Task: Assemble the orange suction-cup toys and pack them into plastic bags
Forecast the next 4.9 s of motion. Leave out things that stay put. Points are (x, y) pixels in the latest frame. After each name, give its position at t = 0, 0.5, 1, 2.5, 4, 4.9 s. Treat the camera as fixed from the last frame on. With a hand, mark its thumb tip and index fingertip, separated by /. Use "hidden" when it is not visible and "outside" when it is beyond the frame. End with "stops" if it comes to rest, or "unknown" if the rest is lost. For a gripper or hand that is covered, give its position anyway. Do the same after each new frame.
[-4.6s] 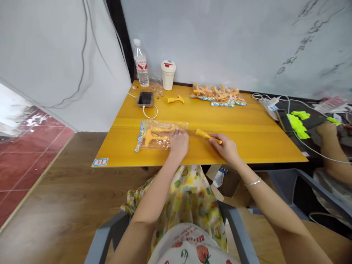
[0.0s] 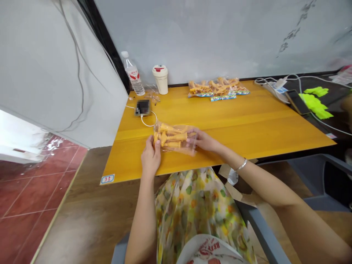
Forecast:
clear plastic toy bag with blue header: (175, 138) (174, 138) (181, 133) (196, 137) (204, 140) (207, 135)
left hand: (157, 141)/(153, 136) (172, 148)/(162, 132) (198, 156)/(187, 138) (190, 166)/(190, 154) (197, 157)/(207, 146) (190, 153)/(176, 132)
right hand: (185, 141)/(187, 136) (192, 135)/(196, 134) (182, 124)/(178, 127) (214, 152)/(211, 153) (226, 143)/(222, 137) (217, 129)/(215, 129)

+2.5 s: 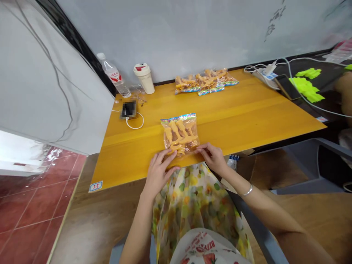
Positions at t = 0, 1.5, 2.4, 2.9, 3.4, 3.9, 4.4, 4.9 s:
clear plastic toy bag with blue header: (180, 135) (185, 138) (188, 132) (192, 103) (172, 88) (170, 85) stops
left hand: (176, 166)/(176, 153) (183, 155)/(189, 144) (174, 152)/(157, 133) (174, 113)/(170, 110) (169, 114)/(166, 111) (167, 112)/(164, 111) (168, 114)/(170, 115) (169, 114)/(172, 116)
right hand: (200, 149)/(197, 150) (206, 139)/(205, 133) (198, 126)/(198, 125) (194, 86)/(197, 92) (168, 76)/(171, 79) (175, 108)/(174, 107) (167, 124)/(166, 118) (169, 123)/(166, 121)

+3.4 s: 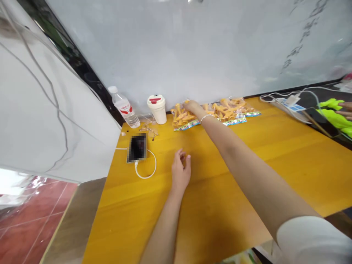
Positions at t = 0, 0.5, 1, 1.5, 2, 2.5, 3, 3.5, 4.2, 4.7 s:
left hand: (188, 156)/(183, 150) (185, 153)/(180, 149) (186, 155)/(188, 154) (188, 156)/(190, 156) (188, 156)/(189, 156) (188, 156)/(190, 156) (189, 156)/(190, 155) (190, 159)/(193, 157) (185, 157)/(188, 156) (185, 158)/(188, 156)
right hand: (182, 105)/(185, 108) (193, 145)/(191, 143) (184, 167)/(182, 158) (186, 165)/(181, 161) (186, 165)/(182, 163) (186, 165)/(182, 163) (196, 152)/(193, 151) (192, 157)/(188, 154) (192, 158)/(188, 157) (192, 158)/(188, 157)

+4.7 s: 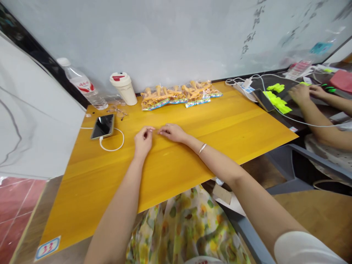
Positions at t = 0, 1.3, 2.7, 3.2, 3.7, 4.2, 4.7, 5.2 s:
clear plastic toy bag with blue header: (211, 90) (211, 90) (211, 90) (211, 90) (211, 90) (213, 93) (222, 115) (161, 136)
bunch of orange suction-cup toys: hidden hidden hidden hidden hidden (213, 91) (224, 115) (162, 134)
left hand: (151, 131)/(155, 131) (151, 132)/(155, 132) (152, 133)/(156, 133) (154, 134)/(158, 134) (154, 134)/(158, 134) (153, 134)/(157, 133) (153, 132)/(156, 131) (143, 126)/(141, 129)
right hand: (160, 133)/(157, 133) (160, 133)/(158, 133) (213, 106)/(210, 106) (221, 96)/(223, 95) (224, 96)/(222, 98) (230, 101)/(227, 103) (210, 123)/(211, 127) (143, 155)/(141, 157)

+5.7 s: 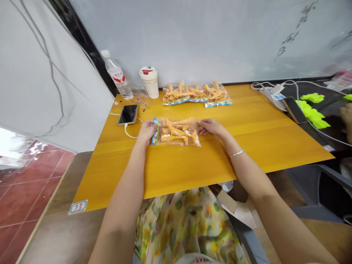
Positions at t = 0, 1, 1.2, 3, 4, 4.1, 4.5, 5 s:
clear plastic toy bag with blue header: (176, 132) (177, 130) (177, 129) (180, 131) (176, 130) (176, 130) (167, 127) (126, 113)
left hand: (160, 125)/(157, 123) (156, 122)/(153, 122) (157, 121)/(154, 121) (162, 120)/(158, 121) (155, 116)/(152, 119) (154, 116)/(151, 119) (140, 114)/(138, 117) (86, 121)/(86, 120)
right hand: (198, 123)/(199, 127) (193, 125)/(193, 123) (193, 123)/(191, 120) (184, 142)/(183, 123) unknown

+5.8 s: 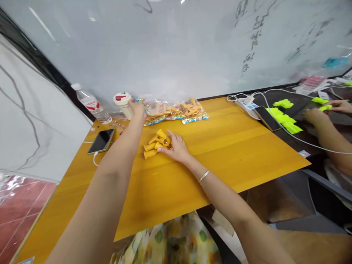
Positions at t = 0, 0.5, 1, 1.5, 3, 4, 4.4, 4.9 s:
bunch of orange suction-cup toys: (157, 144) (154, 148) (148, 162) (146, 171) stops
orange suction-cup toy: hidden hidden (158, 144) (167, 139) (168, 137) (174, 138) (173, 138) (161, 139)
orange suction-cup toy: hidden hidden hidden (144, 151) (139, 144) (147, 143) (148, 145) (141, 147)
left hand: (142, 102)/(135, 97) (142, 131)/(138, 124) (146, 153)/(150, 150) (140, 149)/(144, 153) (135, 149)/(135, 146) (140, 148)/(141, 145) (142, 150)/(142, 148) (144, 150)/(147, 149)
right hand: (157, 149)/(166, 130) (159, 147)/(162, 135) (161, 148)/(161, 142) (170, 142)/(168, 138) (172, 142)/(170, 137) (171, 143)/(169, 139) (171, 143)/(171, 142) (169, 145)/(166, 142)

